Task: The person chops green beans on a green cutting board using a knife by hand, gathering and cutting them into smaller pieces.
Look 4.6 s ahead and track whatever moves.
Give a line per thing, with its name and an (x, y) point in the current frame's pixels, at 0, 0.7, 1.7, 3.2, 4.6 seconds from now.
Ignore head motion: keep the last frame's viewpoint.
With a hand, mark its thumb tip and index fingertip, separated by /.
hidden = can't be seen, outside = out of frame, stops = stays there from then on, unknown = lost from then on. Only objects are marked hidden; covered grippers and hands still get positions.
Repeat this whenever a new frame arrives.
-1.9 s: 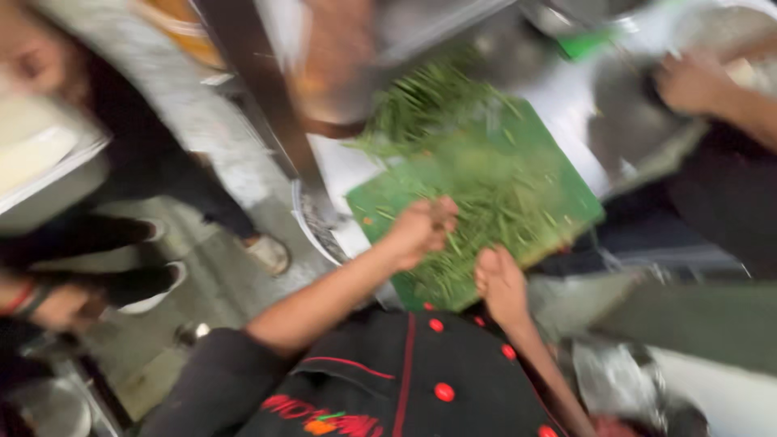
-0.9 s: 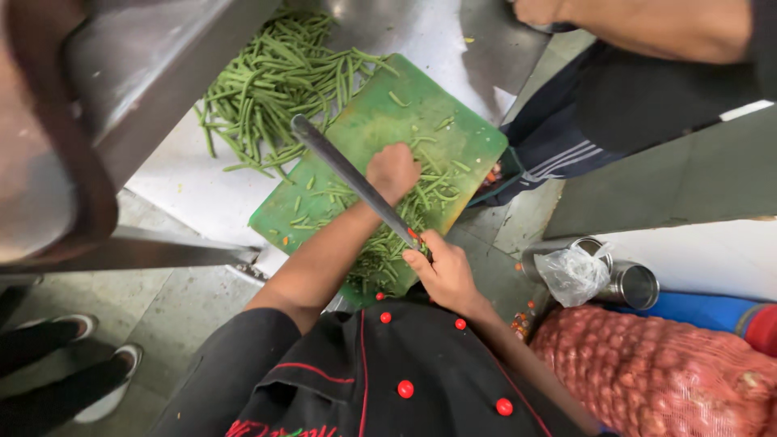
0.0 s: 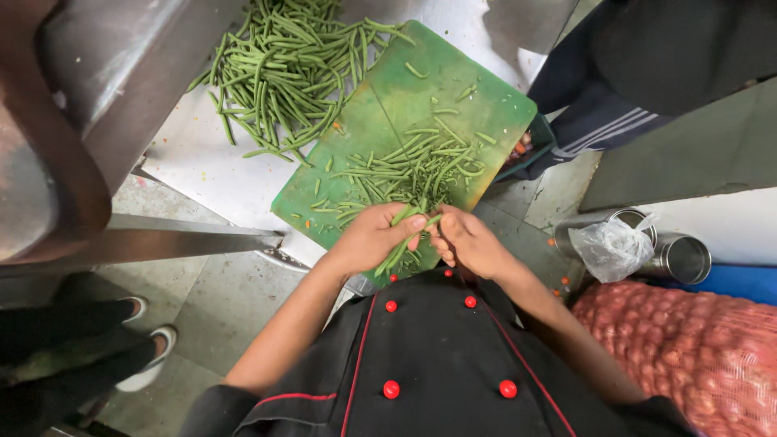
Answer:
long steel knife with brown handle: (410, 160) (412, 139) (350, 183) (372, 131) (368, 178)
small handful of green beans: (401, 238) (387, 216) (396, 229) (431, 126) (400, 251)
left hand: (423, 220)/(415, 243) (374, 179)/(385, 190) (390, 193)/(390, 193) (434, 131)/(435, 125) (414, 222)/(416, 226)
right hand: (448, 213)/(435, 233) (445, 211)/(446, 229) (415, 233)/(431, 222) (439, 187)/(434, 207) (419, 239)/(432, 228)

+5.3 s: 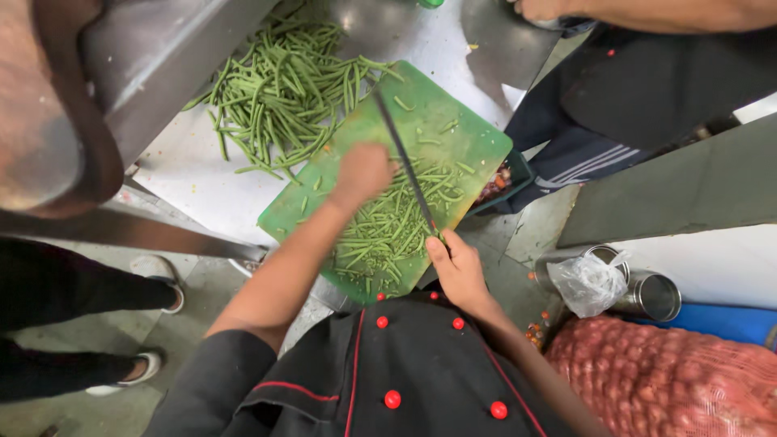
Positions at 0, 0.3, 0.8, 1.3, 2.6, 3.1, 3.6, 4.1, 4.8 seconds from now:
long steel knife with brown handle: (413, 180) (415, 172) (442, 155) (405, 172) (405, 169) (369, 190) (366, 192) (397, 164) (463, 159)
small handful of green beans: (393, 229) (392, 215) (391, 191) (408, 238) (389, 230) (403, 242) (401, 248) (396, 217) (439, 199)
left hand: (387, 161)/(378, 155) (390, 175)/(386, 169) (403, 195)/(394, 198) (417, 246)/(401, 247) (387, 210)/(395, 212) (386, 214)/(404, 215) (390, 223)/(403, 220) (377, 198)/(390, 200) (444, 196)/(439, 192)
right hand: (428, 241)/(439, 253) (434, 238)/(439, 258) (449, 230)/(447, 249) (434, 228)/(431, 250) (430, 234)/(436, 245) (416, 251)/(428, 248) (412, 253)/(425, 247) (433, 234)/(424, 257) (486, 209)/(460, 217)

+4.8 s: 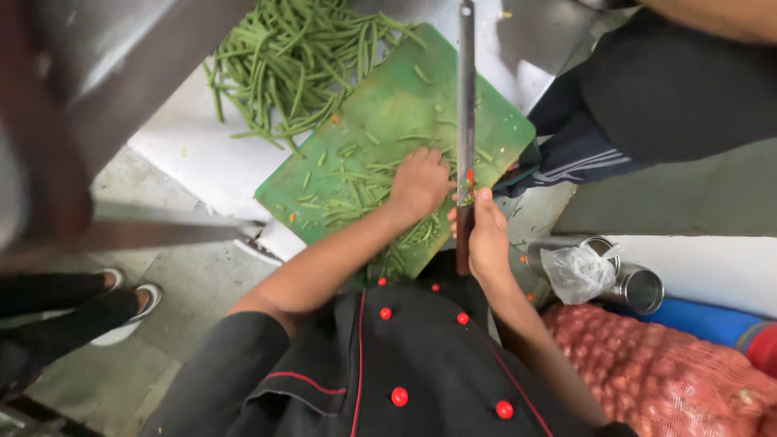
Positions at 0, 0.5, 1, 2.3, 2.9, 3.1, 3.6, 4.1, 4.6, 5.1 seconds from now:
long steel knife with brown handle: (466, 140) (446, 158) hidden (408, 108) (415, 146) (390, 132) (381, 122) (369, 112) (391, 113) (377, 122)
small handful of green beans: (437, 180) (424, 190) (365, 183) (321, 188) (385, 188) (385, 195) (369, 196) (388, 201) stops
left hand: (442, 177)/(438, 172) (417, 197)/(414, 187) (377, 187)/(373, 185) (334, 190)/(335, 190) (398, 191)/(402, 183) (397, 199)/(398, 194) (377, 187)/(388, 189) (396, 204)/(409, 202) (400, 205)/(408, 215) (406, 206)/(402, 220)
right hand: (486, 193)/(458, 200) (464, 192)/(443, 208) (425, 204)/(418, 227) (436, 162)/(448, 146) (405, 196)/(416, 191) (408, 197)/(410, 202) (412, 199)/(413, 217) (411, 207)/(425, 203) (420, 198)/(426, 206) (421, 204)/(424, 217)

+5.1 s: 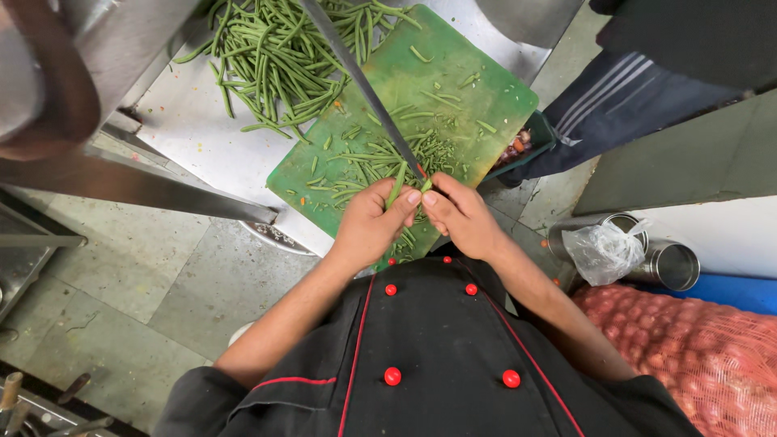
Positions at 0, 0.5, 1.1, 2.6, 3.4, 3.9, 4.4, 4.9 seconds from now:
long steel knife with brown handle: (382, 115) (423, 126) (405, 122) (408, 129) (423, 132) (381, 131) (351, 152) (381, 144)
small handful of green beans: (402, 189) (393, 194) (373, 200) hidden hidden (355, 178) (397, 215) (396, 195)
left hand: (415, 195)/(412, 210) (401, 192)/(410, 187) (371, 179)/(378, 181) (365, 175)/(374, 158) (375, 180)/(379, 164) (374, 176)/(374, 182) (395, 195)/(396, 200) (402, 141)/(391, 131)
right hand: (429, 193)/(434, 206) (446, 184)/(433, 209) (428, 200)/(423, 192) (429, 186)/(444, 190) (434, 181)/(437, 198) (415, 190)/(422, 210) (408, 219)/(421, 212) (420, 210)/(431, 217)

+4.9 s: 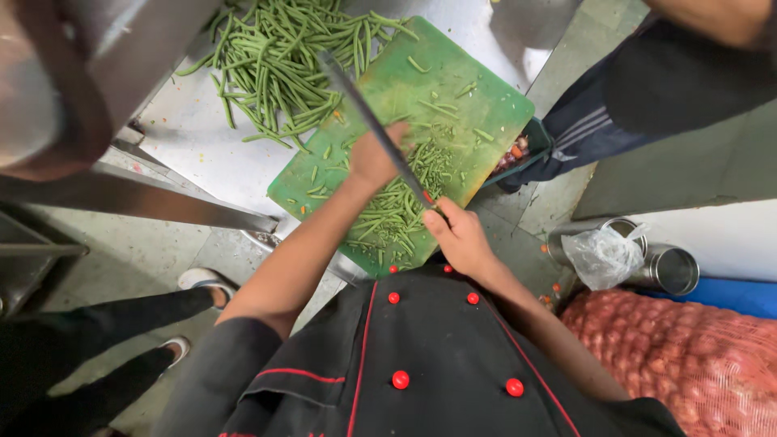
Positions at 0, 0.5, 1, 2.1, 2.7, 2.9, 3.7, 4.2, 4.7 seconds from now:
long steel knife with brown handle: (388, 146) (435, 123) (428, 117) (433, 115) (413, 155) (401, 147) (412, 146) (404, 142) (367, 130)
small handful of green beans: (403, 198) (403, 178) (399, 195) (401, 162) (409, 184) (412, 192) (402, 195) (401, 200) (399, 203)
left hand: (409, 141)/(398, 132) (417, 187)/(418, 181) (401, 174)/(403, 184) (409, 167)/(394, 163) (414, 193)/(408, 211) (420, 203)/(410, 220) (405, 207)/(396, 205) (400, 213)/(388, 209) (394, 176)/(400, 191)
right hand: (427, 213)/(438, 219) (446, 196)/(443, 213) (447, 186)/(441, 209) (450, 188)/(450, 205) (445, 175)/(435, 208) (441, 174)/(433, 213) (440, 173)/(437, 209) (433, 178)/(439, 208) (417, 216)/(443, 204)

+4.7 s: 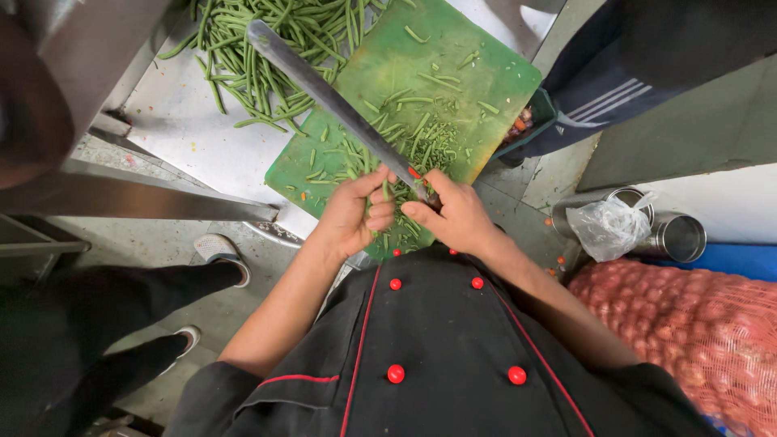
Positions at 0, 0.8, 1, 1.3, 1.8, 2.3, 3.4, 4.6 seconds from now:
long steel knife with brown handle: (350, 118) (336, 147) (348, 154) (394, 103) (413, 92) (405, 124) (365, 124) (365, 134)
small handful of green beans: (386, 194) (390, 217) (390, 212) (389, 205) (389, 194) (389, 183) (313, 144) (365, 189)
left hand: (381, 166)/(387, 181) (398, 180)/(403, 188) (363, 143)/(366, 158) (293, 25)/(227, 2) (380, 181)/(379, 176) (380, 190)/(383, 177) (328, 154)/(329, 153) (375, 188)/(372, 195)
right hand: (406, 207)/(432, 193) (404, 215)/(424, 205) (411, 210)/(424, 207) (438, 177)/(437, 194) (428, 165)/(441, 167) (421, 179)/(420, 197) (413, 204)/(430, 201) (410, 196)/(420, 215)

